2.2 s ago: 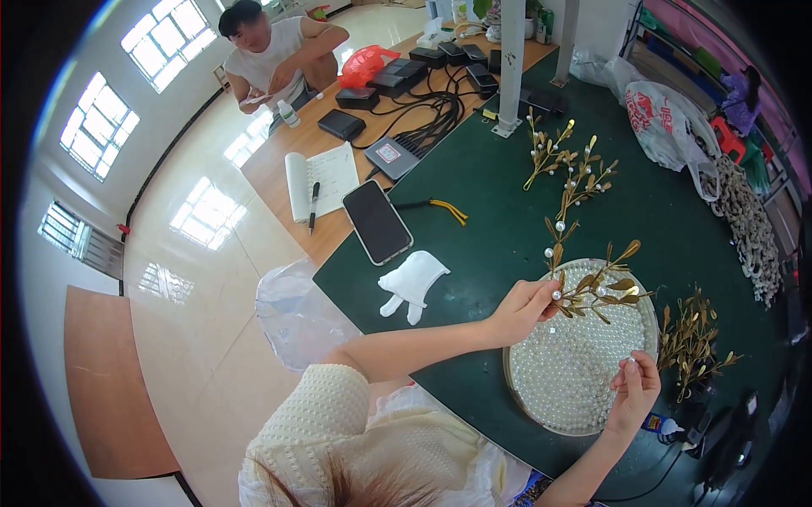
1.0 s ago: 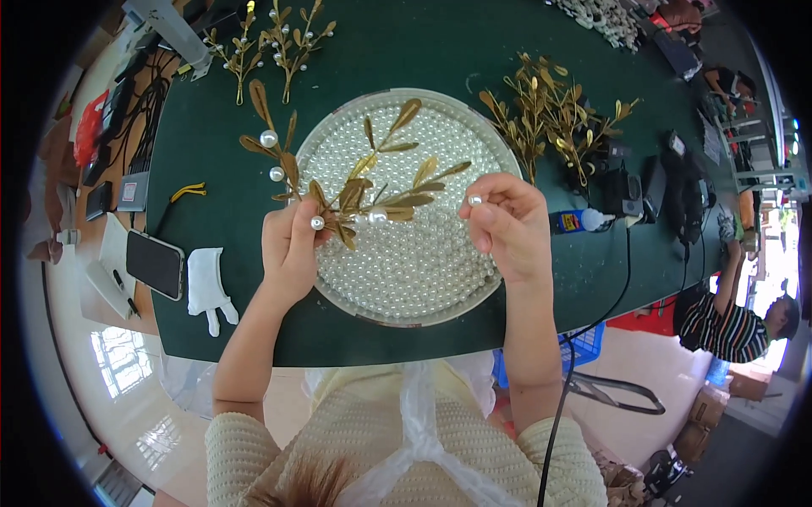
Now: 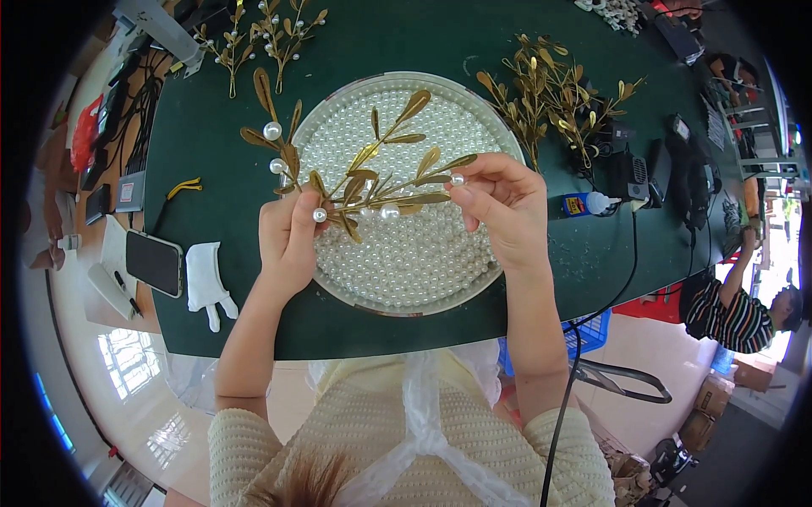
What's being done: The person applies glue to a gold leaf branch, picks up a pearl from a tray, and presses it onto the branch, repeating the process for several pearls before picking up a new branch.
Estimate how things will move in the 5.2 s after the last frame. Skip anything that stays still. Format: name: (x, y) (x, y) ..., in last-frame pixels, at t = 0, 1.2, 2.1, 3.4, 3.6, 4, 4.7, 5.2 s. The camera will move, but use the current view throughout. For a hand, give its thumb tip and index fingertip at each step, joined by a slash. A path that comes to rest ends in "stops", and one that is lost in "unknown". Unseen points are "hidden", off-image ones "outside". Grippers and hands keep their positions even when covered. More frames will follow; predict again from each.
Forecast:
gold leaf branch with pearls: (345, 185) (332, 185) (328, 187) (329, 185) (354, 180) (390, 171) (386, 166) (383, 167)
small white pearl: (457, 180) (432, 185) (434, 186) (438, 186) hidden hidden hidden hidden
left hand: (309, 191)/(324, 220) (297, 195)/(311, 221) (290, 193)/(304, 223) (291, 194)/(310, 222) (311, 193)/(325, 218) (327, 192)/(339, 211) (334, 193)/(343, 211) (334, 192)/(346, 208)
right hand: (457, 198)/(460, 172) (439, 205)/(447, 188) (436, 205)/(447, 191) (448, 197)/(457, 173) (521, 174)/(498, 179) (652, 249)/(626, 229) (643, 239)/(652, 233) (641, 238)/(649, 231)

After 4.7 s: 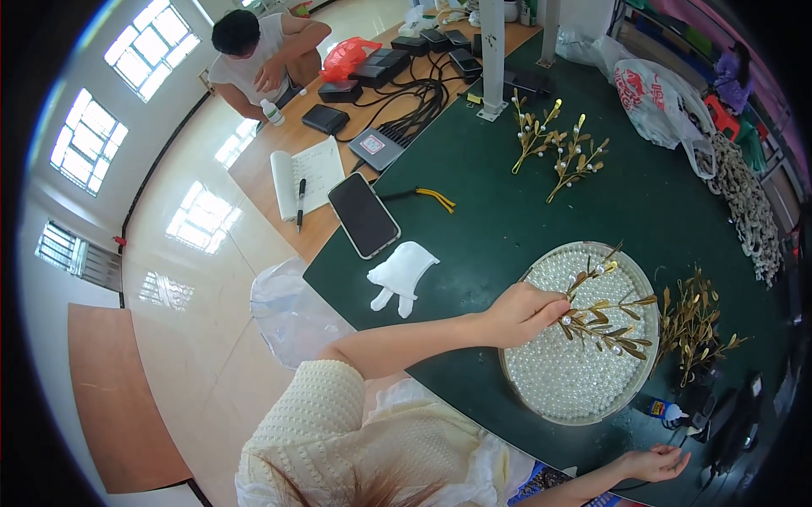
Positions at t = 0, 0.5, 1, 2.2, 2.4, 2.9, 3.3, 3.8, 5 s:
gold leaf branch with pearls: (599, 314) (597, 313) (598, 317) (570, 271) (570, 271) (564, 274) (583, 288) (592, 294) (555, 276)
blue glue bottle: (666, 412) (666, 412) (666, 412) (667, 412) (673, 421) (676, 421) (676, 426) (678, 424) (678, 419)
left hand: (564, 307)/(553, 319) (563, 307)/(555, 319) (563, 307)/(558, 319) (540, 270)/(541, 303) (539, 268)/(540, 302) (539, 269)/(541, 298) (552, 277)/(551, 308) (560, 291)/(555, 314) (538, 295)/(552, 299)

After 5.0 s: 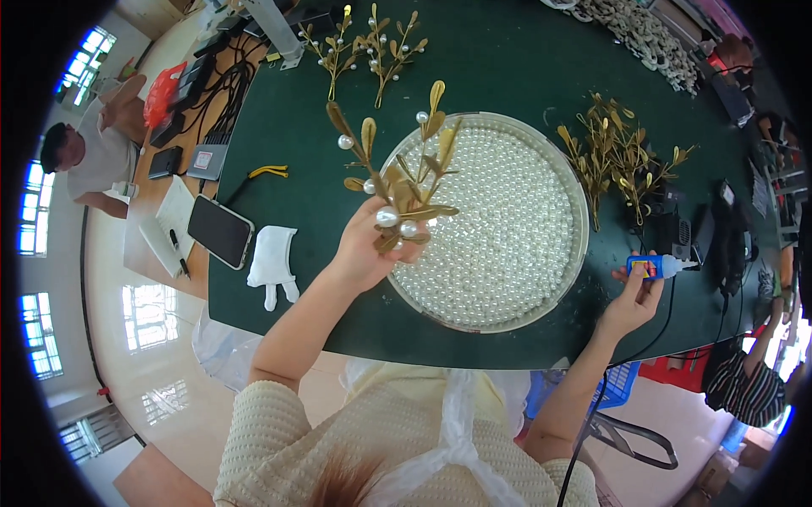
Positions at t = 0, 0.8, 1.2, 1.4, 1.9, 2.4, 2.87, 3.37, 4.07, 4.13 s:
gold leaf branch with pearls: (403, 180) (414, 174) (410, 173) (403, 173) (412, 180) (412, 173) (438, 198) (449, 216) (456, 229) (458, 229)
blue glue bottle: (653, 266) (651, 265) (651, 265) (653, 263) (656, 268) (622, 262) stops
left hand: (394, 211)/(414, 206) (403, 204)/(413, 208) (401, 201)/(412, 224) (401, 203)/(410, 226) (407, 208)/(414, 235) (405, 211)/(425, 227) (412, 218)/(426, 230) (417, 223)/(434, 235) (419, 223)/(430, 241) (420, 223)/(429, 241)
right hand: (642, 265)/(651, 256) (641, 266)/(656, 260) (640, 265)/(656, 260) (643, 268)/(655, 259) (649, 271)/(654, 263) (612, 259)/(627, 256) (552, 255)/(551, 239) (476, 237)/(481, 222) (485, 238)/(481, 233) (484, 239)/(481, 233)

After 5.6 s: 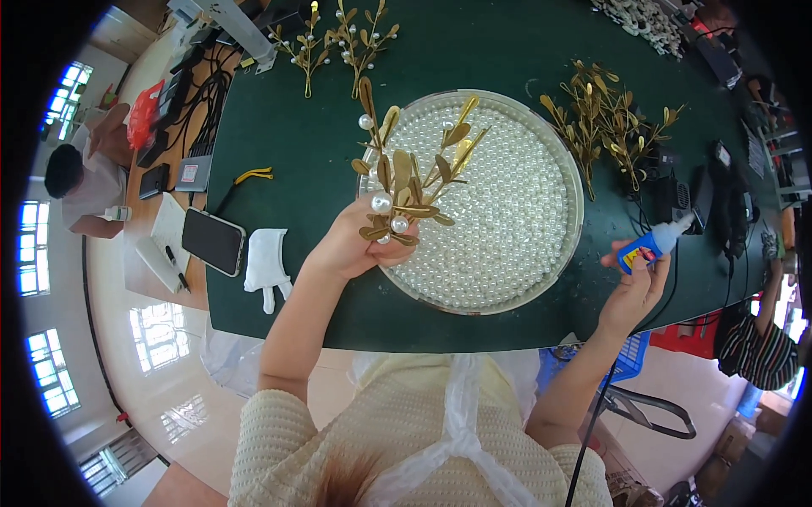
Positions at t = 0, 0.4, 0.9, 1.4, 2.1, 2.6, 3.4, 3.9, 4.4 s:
gold leaf branch with pearls: (406, 175) (420, 188) (427, 195) (428, 194) (428, 197) (426, 201) (419, 207) (416, 205) (411, 205)
blue glue bottle: (648, 246) (588, 223) (559, 270) (549, 273) (546, 281) stops
left hand: (397, 209)/(402, 228) (396, 209)/(415, 212) (399, 208)/(427, 205) (398, 209)/(428, 205) (398, 208)/(426, 205) (398, 215)/(428, 205) (397, 214)/(426, 207) (400, 217)/(422, 205) (402, 214)/(419, 204)
right hand: (646, 254)/(649, 236) (619, 229)/(590, 243) (560, 292)/(570, 276) (545, 286)/(564, 277) (531, 291)/(558, 285) (537, 294)/(565, 286) (529, 309)/(562, 281) (524, 307)/(563, 274) (524, 297)/(561, 278)

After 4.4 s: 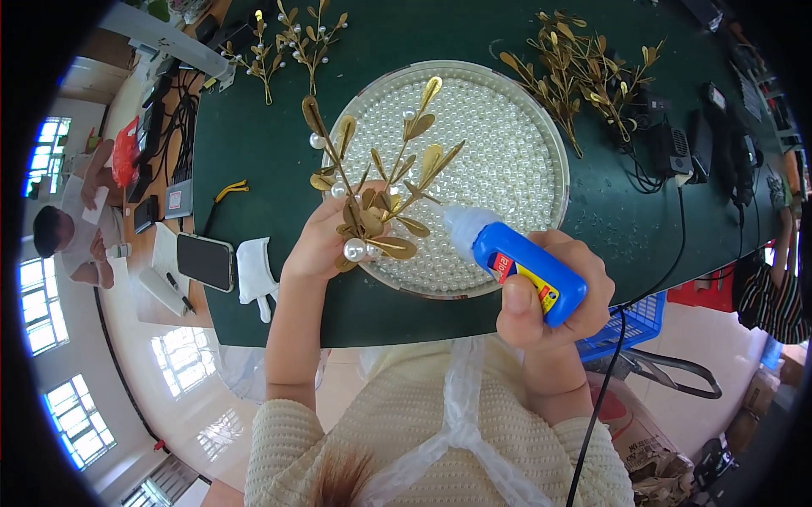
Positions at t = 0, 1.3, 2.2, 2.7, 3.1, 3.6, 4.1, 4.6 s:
gold leaf branch with pearls: (376, 193) (356, 184) (357, 182) (354, 178) (357, 182) (364, 185) (388, 197) (397, 203)
blue glue bottle: (518, 262) (630, 214) (617, 155) stops
small white pearl: hidden hidden hidden hidden hidden (515, 188) (491, 186) (493, 197)
left hand: (364, 204)/(388, 190) (343, 200)/(368, 202) (336, 194)/(379, 193) (342, 197)/(379, 189) (348, 201)/(379, 187) (350, 204)/(379, 185) (364, 202)/(388, 190) (369, 207)/(393, 201)
right hand: (494, 278)/(535, 251) (659, 227)/(631, 193) (609, 168)/(625, 163) (549, 196)/(549, 185) (527, 200)/(526, 197) (529, 201)/(526, 192) (496, 202)/(492, 175) (494, 219)/(498, 189)

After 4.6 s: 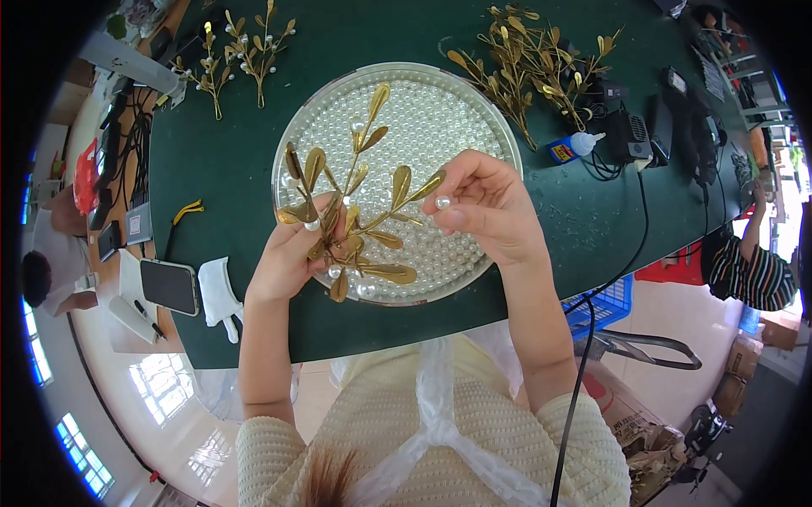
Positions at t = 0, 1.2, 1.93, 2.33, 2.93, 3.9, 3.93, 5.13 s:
gold leaf branch with pearls: (349, 213) (345, 210) (343, 209) (344, 209) (365, 213) (406, 226) stops
small white pearl: (443, 202) (455, 187) (445, 180) (449, 184) (433, 205) (434, 211) (434, 213) (429, 223)
left hand: (321, 219)/(344, 211) (315, 215)/(340, 199) (314, 215)/(337, 198) (315, 215)/(338, 197) (330, 214)/(350, 213) (352, 220)/(361, 237) stops
right hand: (445, 224)/(448, 193) (465, 194)/(458, 180) (465, 177)/(437, 169) (469, 184)/(443, 176) (444, 210)/(435, 194) (442, 224)/(434, 201) (442, 224)/(433, 203) (438, 233)/(434, 226)

